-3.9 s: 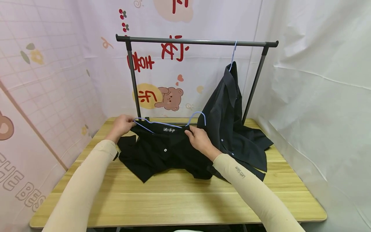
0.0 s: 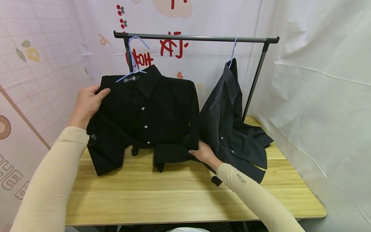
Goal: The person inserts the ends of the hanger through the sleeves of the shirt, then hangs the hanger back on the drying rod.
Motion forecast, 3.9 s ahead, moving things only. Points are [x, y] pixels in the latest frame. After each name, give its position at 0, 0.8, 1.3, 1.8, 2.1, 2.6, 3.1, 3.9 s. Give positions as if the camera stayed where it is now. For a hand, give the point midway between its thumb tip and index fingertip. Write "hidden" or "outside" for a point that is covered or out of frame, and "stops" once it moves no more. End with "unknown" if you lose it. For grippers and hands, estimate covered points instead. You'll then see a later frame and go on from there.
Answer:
black button-up shirt: [143, 116] [144, 108] [143, 109] [145, 111] [145, 112] [144, 108] [144, 100] [145, 105]
light blue hanger: [135, 67] [131, 58] [132, 60] [135, 62] [137, 63] [134, 57] [137, 48] [145, 58]
left hand: [107, 92] [109, 87] [107, 89] [110, 90] [110, 90] [107, 86] [110, 71] [118, 79]
right hand: [192, 145] [192, 158] [190, 154] [191, 141] [209, 122] [215, 122] stops

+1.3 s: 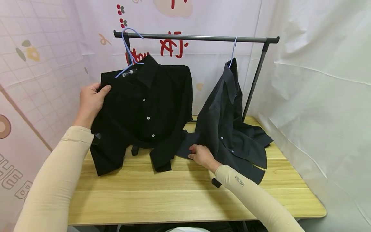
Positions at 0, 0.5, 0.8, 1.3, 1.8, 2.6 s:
black button-up shirt: [143, 109] [145, 111] [145, 112] [144, 107] [144, 99] [145, 105]
light blue hanger: [132, 59] [135, 62] [137, 62] [134, 57] [137, 48] [145, 58]
left hand: [107, 89] [110, 89] [110, 90] [107, 86] [110, 71] [118, 79]
right hand: [190, 153] [191, 140] [209, 122] [215, 121] stops

